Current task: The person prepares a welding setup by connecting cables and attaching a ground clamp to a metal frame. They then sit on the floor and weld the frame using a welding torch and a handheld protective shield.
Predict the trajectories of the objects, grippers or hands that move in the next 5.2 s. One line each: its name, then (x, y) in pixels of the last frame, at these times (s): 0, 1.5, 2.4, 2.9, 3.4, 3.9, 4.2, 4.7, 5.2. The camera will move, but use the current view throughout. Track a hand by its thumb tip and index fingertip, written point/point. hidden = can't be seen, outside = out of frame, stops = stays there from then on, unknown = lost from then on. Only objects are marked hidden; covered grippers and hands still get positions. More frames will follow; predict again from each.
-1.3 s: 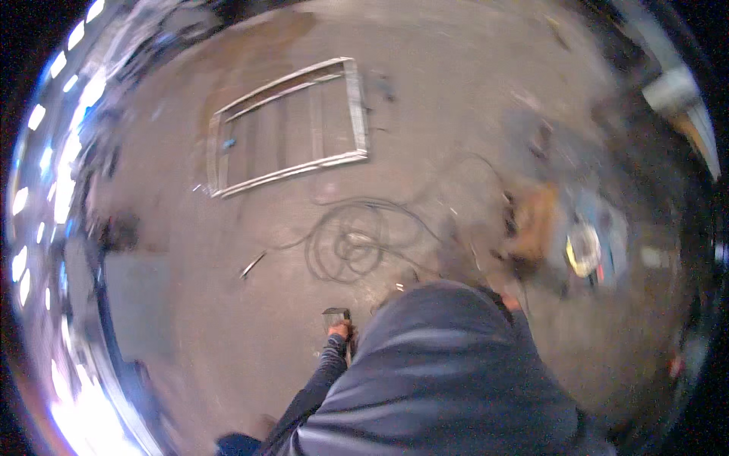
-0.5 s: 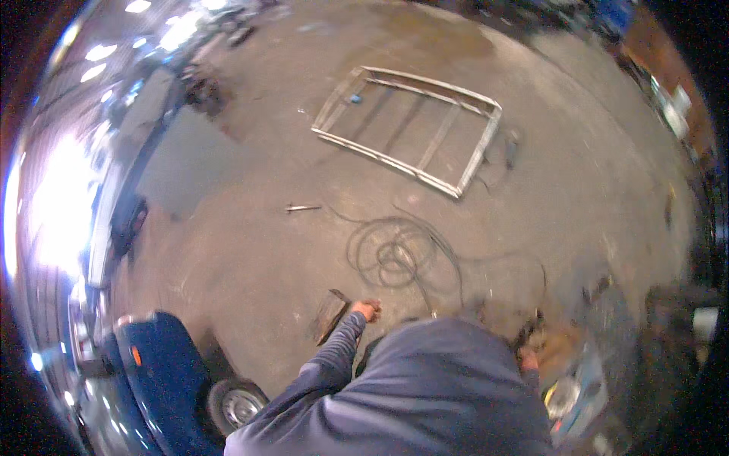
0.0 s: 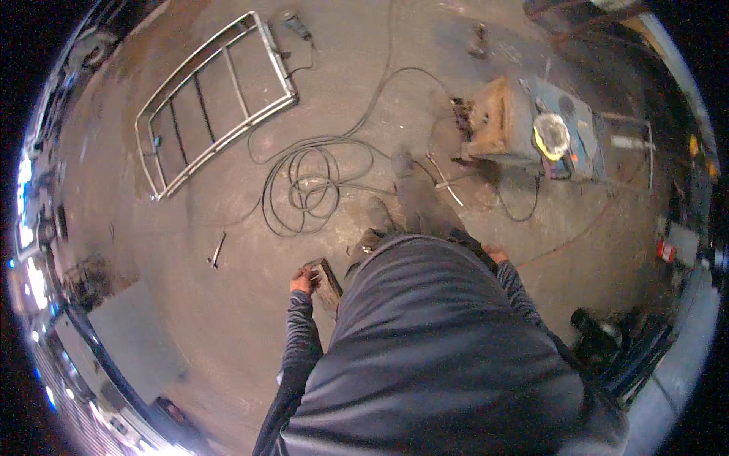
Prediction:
left hand: (309, 268)/(310, 265) (425, 271)/(418, 266) (397, 279)/(404, 267) (401, 278)/(399, 266) (400, 295)/(401, 280) (377, 283)/(377, 269) (350, 270)/(350, 257) (318, 181)/(317, 173) (293, 86)/(291, 84)
right hand: (481, 251)/(479, 249) (519, 280)/(518, 273) (499, 282)/(499, 277) (493, 275)/(491, 270) (488, 253)/(484, 249) (476, 234)/(473, 229) (459, 211)/(456, 206) (455, 163)/(453, 159) (447, 53)/(445, 53)

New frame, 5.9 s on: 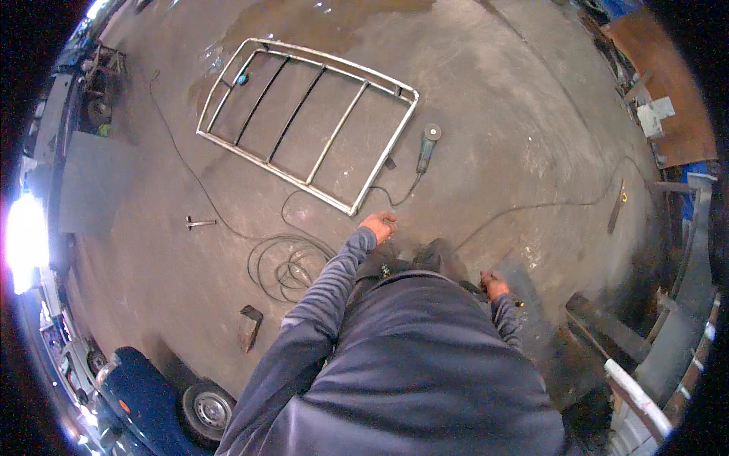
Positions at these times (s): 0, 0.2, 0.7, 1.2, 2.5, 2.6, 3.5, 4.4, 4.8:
green angle grinder with cord: (428, 147) (428, 147) (428, 147) (427, 151) (431, 141) (432, 137) hidden (245, 247) (213, 235)
left hand: (392, 230)/(392, 222) (395, 234)/(391, 227) (424, 246)/(418, 242) (413, 251)/(410, 250) (423, 238)/(421, 240) (426, 242)/(425, 243) (418, 196)/(402, 185) (298, 425)/(298, 424) (189, 409)/(193, 405)
right hand: (482, 277)/(482, 276) (477, 227)/(478, 228) (438, 205)/(436, 201) (411, 207)/(407, 200) (437, 172)/(443, 168) (441, 159)/(446, 155) (417, 176)/(425, 164) (202, 235)/(216, 230) (213, 225)/(220, 215)

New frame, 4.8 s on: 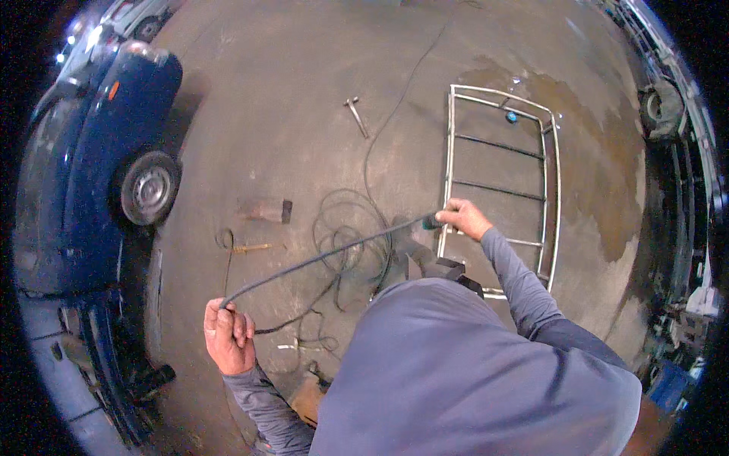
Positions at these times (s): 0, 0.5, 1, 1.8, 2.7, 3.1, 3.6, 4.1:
green angle grinder with cord: (431, 221) (416, 164) (403, 130) (382, 118) (382, 127) (380, 140) (381, 151) hidden
left hand: (221, 312)/(227, 309) (249, 156)/(255, 160) (280, 101)/(285, 104) (296, 84)/(303, 88) (301, 114)/(304, 114) (294, 118)/(299, 114) (324, 107)/(327, 109) (403, 112)/(403, 115)
right hand: (440, 217)/(448, 218) (416, 155)/(418, 159) (412, 128)/(415, 135) (382, 128)/(382, 129) (446, 216)/(446, 218) (379, 275)/(383, 277) (342, 251)/(342, 252) (326, 255)/(329, 257)

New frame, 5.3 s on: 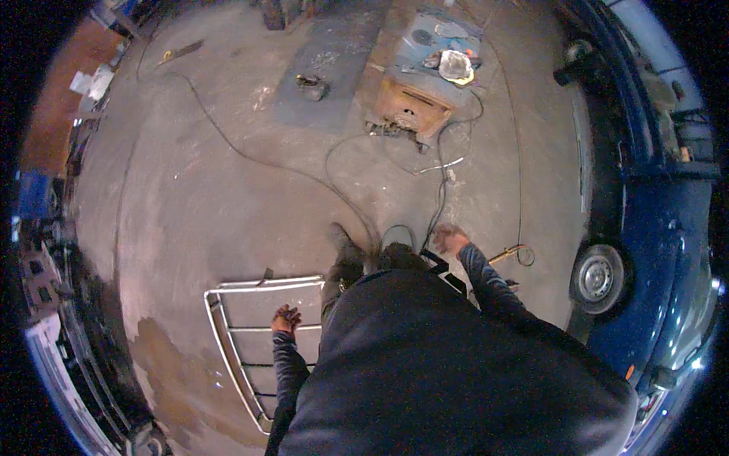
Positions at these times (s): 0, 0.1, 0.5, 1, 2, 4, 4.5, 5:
left hand: (282, 306)/(287, 304) (269, 289)/(271, 289) (269, 277)/(274, 276) (355, 278)/(350, 272) (340, 210)/(338, 210) (392, 173)/(387, 175) (418, 177)/(416, 180) (495, 158)/(490, 158)
right hand: (438, 241)/(437, 237) (441, 219)/(437, 217) (447, 230)/(444, 227) (475, 183)/(476, 186) (483, 214)/(481, 217) (526, 209)/(524, 213) (532, 215)/(531, 219) (557, 134)/(556, 138)

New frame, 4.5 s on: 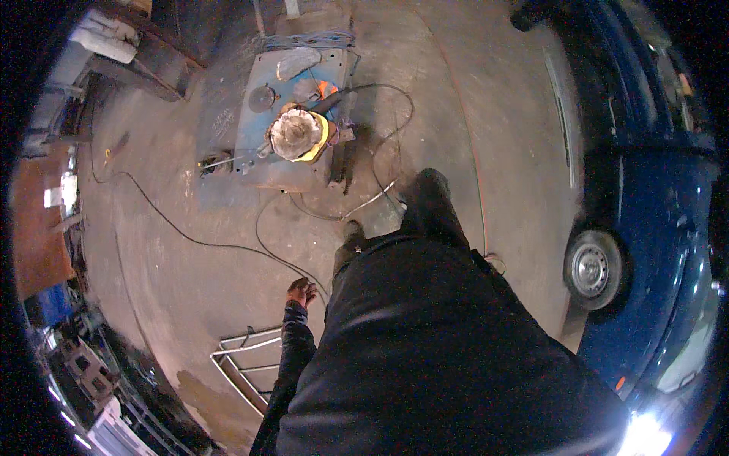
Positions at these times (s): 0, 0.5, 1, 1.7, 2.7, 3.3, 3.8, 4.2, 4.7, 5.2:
white extension socket with thin lead: (401, 210) (401, 210) (401, 210) (401, 210) (401, 210) (401, 210) (401, 210) (408, 215) (414, 201) (431, 188)
long black power cable: (376, 160) (376, 160) (376, 160) (376, 160) (376, 160) (376, 160) (376, 160) (376, 160) (376, 160) (385, 141)
left hand: (304, 279)/(307, 277) (382, 241)/(381, 235) (457, 203)/(451, 197) (484, 118)/(479, 118) (450, 117)/(446, 122) (452, 120)/(448, 126) (451, 121)/(448, 126) (452, 122)/(449, 126) (448, 123)/(444, 129) (472, 121)/(468, 125)
right hand: (471, 261)/(471, 263) (505, 137)/(503, 144) (521, 123)/(523, 124) (416, 83)/(404, 83) (418, 111)/(415, 114) (408, 120)/(403, 118) (408, 117)/(401, 115) (414, 120)/(409, 120) (452, 110)/(451, 114) (407, 124)/(400, 122)

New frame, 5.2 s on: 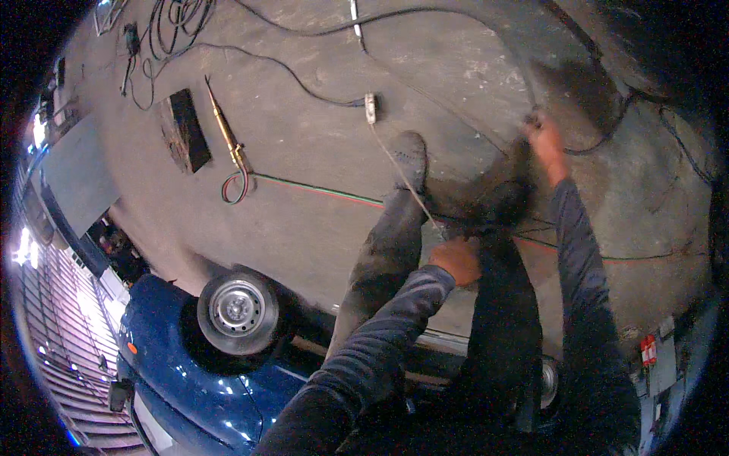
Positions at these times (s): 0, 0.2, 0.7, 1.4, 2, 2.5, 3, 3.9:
white extension socket with thin lead: (371, 108) (368, 104) (368, 97) (368, 107) (347, 121) (272, 171) (148, 332) (170, 314)
long black power cable: (518, 63) (511, 57) (492, 127) (476, 109) (479, 123) (404, 108) (336, 140) (151, 85)
thin wire with silver strip: (355, 18) (355, 18) (355, 18) (355, 18) outside outside (136, 5) hidden
left hand: (477, 263)/(472, 244) (476, 268)/(469, 246) (473, 248)/(468, 229) (475, 257)/(468, 233) (501, 194)/(484, 181) (425, 200)/(424, 206) (354, 285)/(360, 261) (292, 305)/(301, 302)
right hand: (523, 127)/(530, 117) (525, 102)/(535, 94) (507, 179)/(500, 183) (476, 161)/(475, 165) (503, 183)/(508, 174) (560, 150)/(559, 144) (457, 110)/(458, 27) unknown

